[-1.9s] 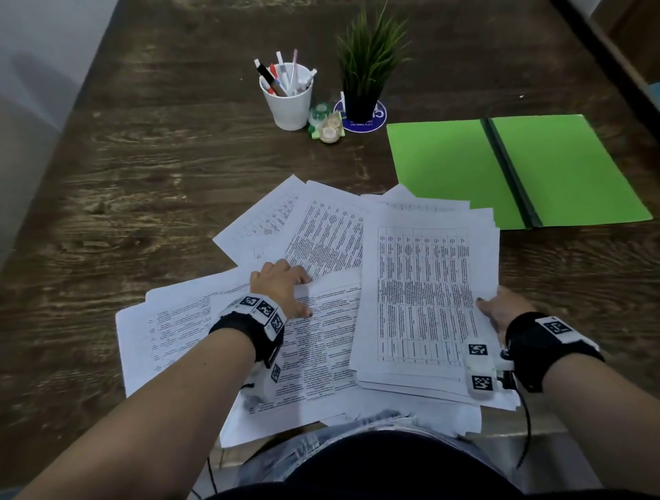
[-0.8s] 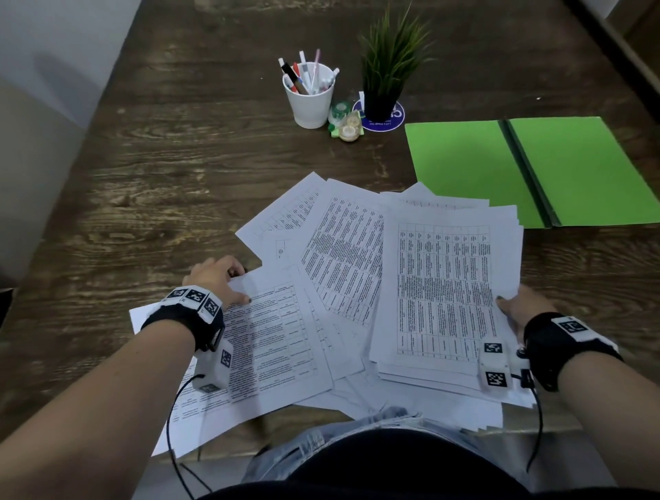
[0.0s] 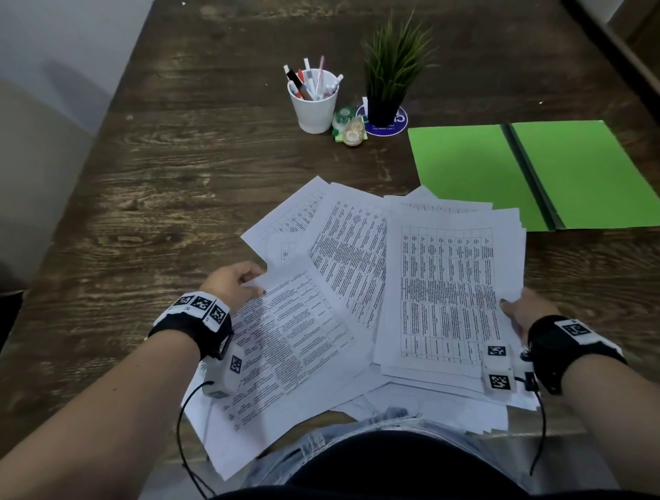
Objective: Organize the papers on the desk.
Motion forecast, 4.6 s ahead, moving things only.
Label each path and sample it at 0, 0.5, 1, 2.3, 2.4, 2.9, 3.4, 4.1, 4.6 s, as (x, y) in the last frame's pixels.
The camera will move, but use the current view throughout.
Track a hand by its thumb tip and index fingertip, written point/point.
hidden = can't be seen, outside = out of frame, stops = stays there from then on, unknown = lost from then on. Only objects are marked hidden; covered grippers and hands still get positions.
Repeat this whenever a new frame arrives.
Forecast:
stack of printed papers: (451, 297) (450, 296) (447, 289) (396, 293) (403, 292) (426, 305) (428, 306) (438, 299) (407, 273)
printed paper sheet: (280, 356) (287, 366) (307, 273) (391, 282) (400, 284) (423, 297) (425, 297) (439, 294) hidden
printed paper sheets: (189, 332) (189, 332) (189, 332) (189, 332) (189, 332) (248, 354) (254, 346) (365, 255) (416, 272)
left hand: (263, 292)/(264, 284) (274, 304)/(274, 290) (253, 223)/(262, 223) (329, 270)/(327, 262) (313, 282)/(317, 275) (252, 310)/(245, 276) (250, 295)/(252, 293) (318, 235)/(325, 232) (339, 233)/(314, 223)
right hand: (497, 304)/(503, 295) (500, 305)/(505, 294) (495, 294)/(497, 284) (444, 288)/(444, 281) (453, 290)/(452, 283) (482, 302)/(496, 298) (479, 302)/(501, 289) (480, 295)/(483, 284) (469, 277)/(456, 262)

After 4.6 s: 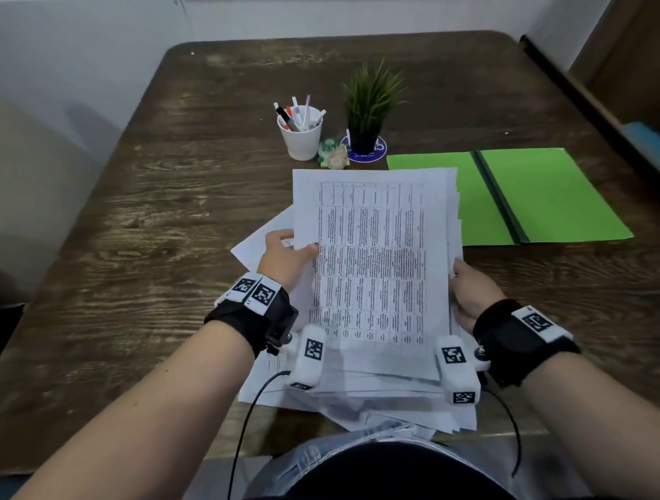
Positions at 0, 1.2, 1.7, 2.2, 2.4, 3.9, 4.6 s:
stack of printed papers: (376, 278) (375, 223) (371, 220) (371, 222) (371, 229) (419, 306) (417, 309)
printed paper sheets: (365, 310) (365, 310) (365, 310) (365, 310) (365, 310) (347, 240) (326, 283)
left hand: (313, 241)/(293, 234) (324, 221)/(322, 211) (320, 227)/(314, 211) (318, 240)/(315, 221) (309, 237)/(308, 216) (315, 257)/(316, 253) (291, 280)/(282, 282)
right hand: (434, 282)/(422, 269) (441, 199)/(431, 141) (436, 206)/(423, 157) (434, 210)/(420, 161) (434, 205)/(475, 135) (464, 299)/(469, 301) (462, 298)/(469, 294)

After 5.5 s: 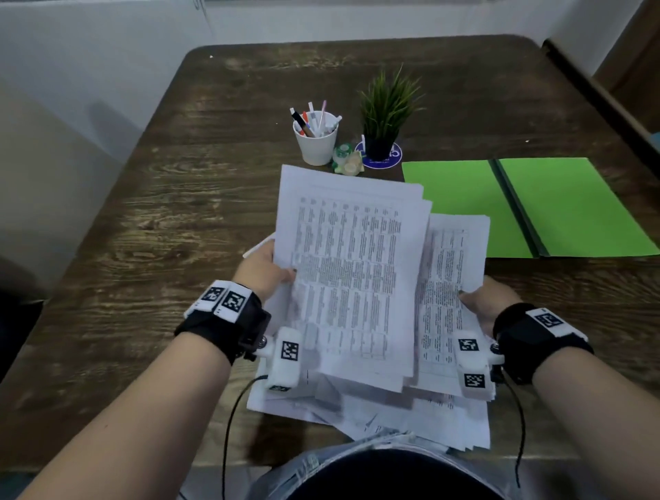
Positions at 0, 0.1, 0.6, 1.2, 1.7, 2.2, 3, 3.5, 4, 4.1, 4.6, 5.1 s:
stack of printed papers: (440, 302) (442, 300) (387, 304) (399, 316) (443, 312) (442, 312) (466, 310) (455, 324) (454, 321) (455, 321) (447, 311) (434, 298)
printed paper sheets: (349, 276) (362, 287) (381, 299) (398, 308) (443, 304) (442, 304) (467, 305) (460, 316) (458, 315) (459, 316) (450, 310) (433, 302)
printed paper sheets: hidden hidden hidden (301, 282) (350, 293) (346, 287) (364, 302) (371, 307) (375, 307) (374, 308) (313, 286) (331, 257)
left hand: (296, 276)/(297, 251) (313, 282)/(309, 260) (331, 287)/(318, 268) (348, 299)/(341, 277) (333, 270)/(316, 260) (315, 261)/(311, 257) (344, 275)/(329, 262) (368, 296)/(351, 270) (368, 301)/(355, 287) (363, 302)/(350, 298) (277, 274)/(269, 257) (270, 240)/(276, 216)

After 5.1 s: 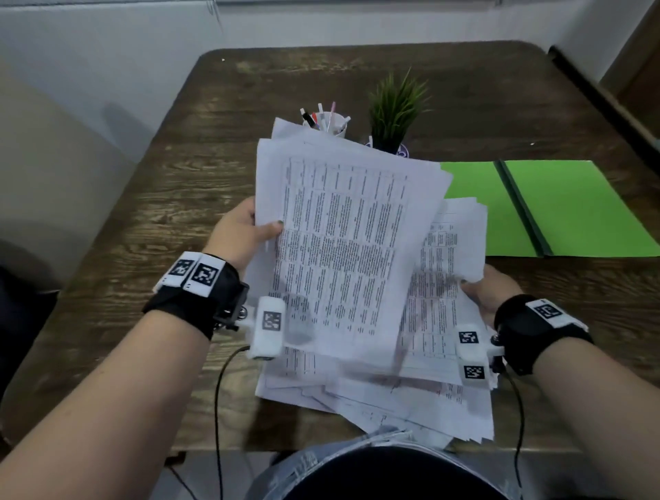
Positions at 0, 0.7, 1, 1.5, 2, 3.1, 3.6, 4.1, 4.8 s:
stack of printed papers: (438, 294) (367, 297) (392, 297) (446, 310) (468, 305) (477, 303) (480, 303) (479, 303) (482, 288)
printed paper sheets: (340, 247) (362, 293) (390, 294) (447, 306) (471, 301) (480, 299) (483, 298) (482, 298) (485, 287)
printed paper sheets: hidden hidden hidden (369, 324) (386, 314) (350, 343) (376, 308) (379, 302) (390, 241)
left hand: (281, 230)/(288, 207) (314, 264)/(296, 253) (340, 275)/(324, 261) (360, 299)/(358, 289) (375, 298)/(360, 302) (309, 294)/(324, 288) (342, 296)/(332, 285) (356, 290)/(346, 288) (329, 217)/(334, 202)
right hand: (454, 283)/(460, 269) (419, 295)/(413, 287) (445, 261)/(435, 283) (491, 308)/(491, 301) (515, 310)/(522, 308) (523, 312)/(516, 299) (524, 311)/(514, 296) (524, 311)/(515, 295) (500, 287)/(498, 275)

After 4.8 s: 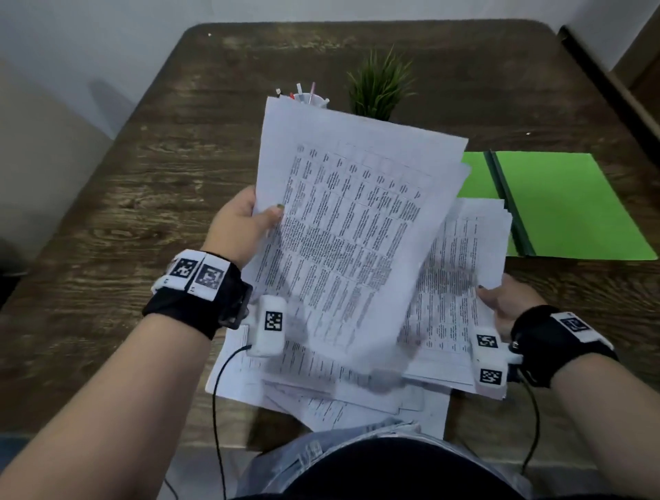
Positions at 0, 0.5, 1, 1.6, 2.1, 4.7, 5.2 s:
stack of printed papers: (454, 289) (386, 284) (413, 298) (440, 305) (439, 306) (439, 306) (408, 296)
printed paper sheets: (345, 237) (383, 280) (413, 296) (440, 301) (439, 302) (439, 304) hidden
printed paper sheets: hidden hidden (326, 279) (334, 310) (335, 307) (296, 289) (307, 219)
left hand: (279, 209)/(285, 193) (325, 254)/(304, 229) (323, 284)/(319, 268) (307, 287)/(301, 283) (311, 285)/(315, 276) (266, 287)/(253, 278) (254, 221)/(250, 203)
right hand: (471, 288)/(473, 275) (442, 283)/(430, 271) (462, 298)/(458, 282) (478, 306)/(484, 296) (479, 311)/(485, 301) (484, 305)/(484, 295) unknown

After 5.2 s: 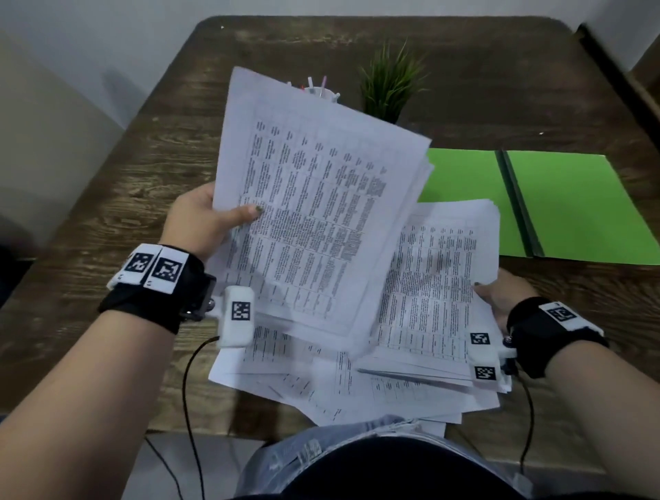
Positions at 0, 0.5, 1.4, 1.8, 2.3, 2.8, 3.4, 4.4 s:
stack of printed papers: (413, 293) (373, 279) (399, 220) (395, 225) (394, 218) (391, 231) (387, 290) (446, 300)
printed paper sheets: (315, 211) (363, 269) hidden hidden hidden hidden hidden hidden
printed paper sheet: hidden hidden (402, 341) (402, 341) (402, 341) (402, 341) hidden (374, 304)
left hand: (262, 211)/(258, 193) (313, 244)/(298, 234) (334, 225)/(315, 201) (337, 213)/(325, 192) (334, 227)/(332, 208) (325, 238)/(326, 222) (337, 273)/(330, 264) (368, 301)/(353, 303)

